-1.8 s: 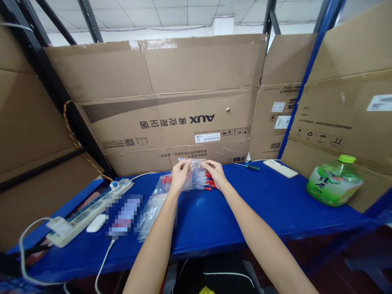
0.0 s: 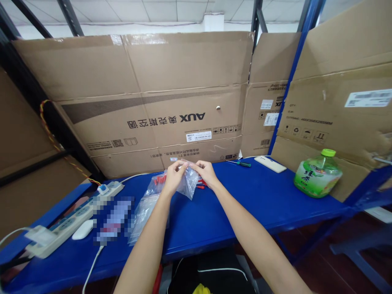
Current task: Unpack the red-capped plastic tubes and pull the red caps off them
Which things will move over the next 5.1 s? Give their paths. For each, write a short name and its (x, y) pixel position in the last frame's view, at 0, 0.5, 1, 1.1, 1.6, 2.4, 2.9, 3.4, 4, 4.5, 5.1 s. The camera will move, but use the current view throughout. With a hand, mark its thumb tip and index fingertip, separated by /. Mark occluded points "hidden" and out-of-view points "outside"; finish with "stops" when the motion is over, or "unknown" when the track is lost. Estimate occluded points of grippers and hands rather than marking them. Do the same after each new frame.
clear zip bag: (187, 181) (189, 181) (187, 179) (187, 178) (154, 212) (147, 216) stops
clear zip bag: hidden hidden hidden hidden hidden (176, 176) (183, 173) (191, 174) (192, 177) (193, 174) (194, 173)
bunch of red-capped tubes: hidden hidden hidden hidden hidden (179, 174) (187, 172) (193, 175) (193, 177) (195, 171) (195, 169)
left hand: (189, 164)/(189, 167) (189, 165)/(188, 172) (183, 161)/(182, 171) (182, 161)/(182, 171) (143, 191)/(143, 195) (173, 169)/(171, 164) (185, 162)/(185, 156) (191, 163)/(188, 169) stops
right hand: (190, 165)/(195, 170) (189, 168)/(193, 172) (190, 166)/(190, 169) (190, 166)/(189, 169) (186, 173)/(185, 177) (199, 163)/(195, 166) (194, 165)/(192, 165) (191, 166)/(191, 167) (189, 169)/(191, 171) (200, 167)/(199, 166) (202, 168)/(192, 162)

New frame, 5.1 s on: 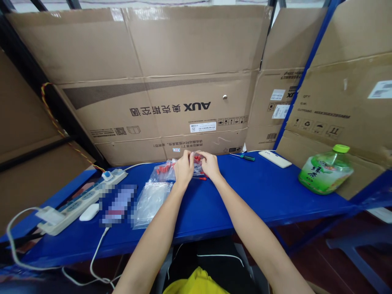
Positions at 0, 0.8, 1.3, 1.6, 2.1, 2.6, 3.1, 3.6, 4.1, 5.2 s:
clear zip bag: (196, 164) (185, 150) (187, 148) (187, 148) (188, 148) (188, 150) (190, 150) (181, 152) (172, 154) (181, 156)
bunch of red-capped tubes: (197, 160) (191, 156) (194, 153) (194, 154) (195, 154) (197, 156) (198, 157) (201, 156) (201, 163) (202, 165)
left hand: (192, 154)/(192, 157) (187, 152)/(186, 153) (193, 155)/(191, 148) (194, 156)/(190, 150) (194, 156)/(189, 152) (193, 155)/(190, 154) (193, 155)/(191, 154) (182, 153)/(180, 156) (175, 155)/(172, 157) (186, 159)/(181, 160)
right hand: (204, 160)/(195, 153) (194, 161)/(193, 157) (196, 158)/(196, 149) (194, 159)/(195, 150) (195, 159)/(197, 152) (195, 161)/(195, 156) (196, 161)/(197, 158) (198, 158)/(198, 154) (203, 166)/(199, 162) (203, 166)/(202, 167)

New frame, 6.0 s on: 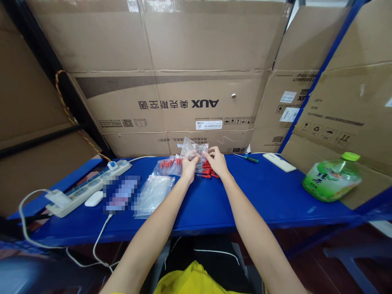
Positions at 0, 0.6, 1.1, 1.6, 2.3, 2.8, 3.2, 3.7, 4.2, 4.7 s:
clear zip bag: (194, 150) (194, 148) (198, 154) (195, 156) (189, 153) (193, 152) (200, 159) (198, 164) (196, 170) (196, 171)
left hand: (201, 156)/(196, 151) (200, 154)/(199, 154) (188, 148)/(184, 145) (179, 145)/(183, 152) (171, 146)/(176, 153) (178, 149)/(177, 146) (195, 147)/(196, 149) (195, 147)/(195, 149) (201, 153)/(201, 156) (201, 154)/(202, 158)
right hand: (204, 153)/(208, 152) (209, 151)/(209, 152) (215, 152)/(213, 155) (210, 153)/(209, 154) (204, 157)/(206, 152) (206, 154)/(207, 153) (210, 151)/(210, 152) (208, 153)/(208, 153) (203, 157)/(203, 159) (202, 157)/(203, 159)

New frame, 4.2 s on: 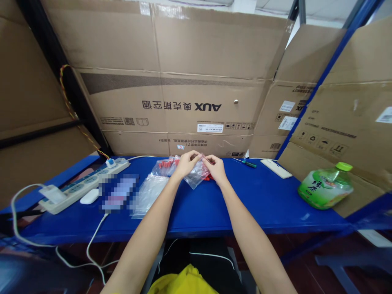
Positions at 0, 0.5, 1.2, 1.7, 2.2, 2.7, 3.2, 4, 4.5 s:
clear zip bag: (196, 172) (195, 173) (195, 172) (195, 170) (195, 170) (196, 168) (196, 168) stops
left hand: (202, 156)/(202, 159) (202, 156)/(202, 160) (203, 158)/(203, 161) (202, 155)/(201, 159) (203, 157)/(201, 161) (201, 156)/(200, 160) (201, 154)/(200, 159) (195, 149)/(194, 155) (192, 148)/(192, 151)

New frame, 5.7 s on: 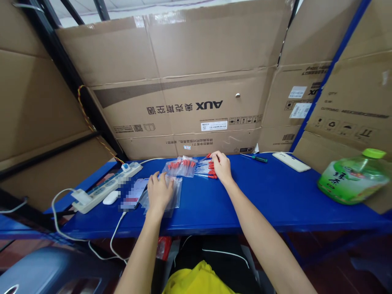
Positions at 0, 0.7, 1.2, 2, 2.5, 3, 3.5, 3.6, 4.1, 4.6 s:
clear zip bag: (167, 192) (166, 194) (166, 194) (158, 195) stops
clear zip bag: (171, 167) (171, 167) (171, 167) (173, 167) (181, 152) (198, 163) (200, 167) (200, 167) (203, 166) (203, 165)
bunch of red-capped tubes: (173, 166) (173, 166) (173, 166) (175, 166) (182, 153) (200, 165) (202, 168) (202, 168) (204, 167) (203, 165)
left hand: (170, 180)/(166, 174) (169, 184)/(163, 183) (164, 192)/(167, 188) (172, 161)/(164, 161) (179, 149)/(180, 145) (197, 155)/(198, 150) (203, 158)/(200, 162) (202, 158)/(201, 161) (201, 159)/(201, 161) (201, 156)/(200, 158)
right hand: (214, 155)/(210, 160) (212, 156)/(208, 161) (212, 156)/(208, 161) (212, 157)/(209, 162) (210, 157)/(207, 156) (205, 160)/(203, 163) (203, 162)/(203, 164) (203, 162)/(203, 164) (207, 160)/(208, 163) (210, 163)/(201, 158)

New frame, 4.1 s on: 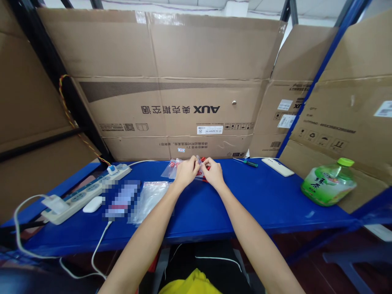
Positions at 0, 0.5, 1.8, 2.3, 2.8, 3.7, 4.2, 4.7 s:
clear zip bag: (199, 170) (199, 168) (194, 153) (192, 152) (194, 152) (191, 153) (177, 156) (180, 159)
bunch of red-capped tubes: (200, 171) (199, 168) (198, 161) (199, 161) (201, 160) (207, 161) (209, 163) (203, 169)
left hand: (197, 162)/(196, 164) (197, 159)/(196, 161) (194, 154)/(193, 154) unknown
right hand: (203, 164)/(204, 167) (206, 167)/(197, 161) (201, 164)/(201, 159) (198, 166)/(200, 157) (200, 164)/(201, 157) (204, 163)/(205, 157) (209, 163)/(208, 162) (205, 172)/(200, 172)

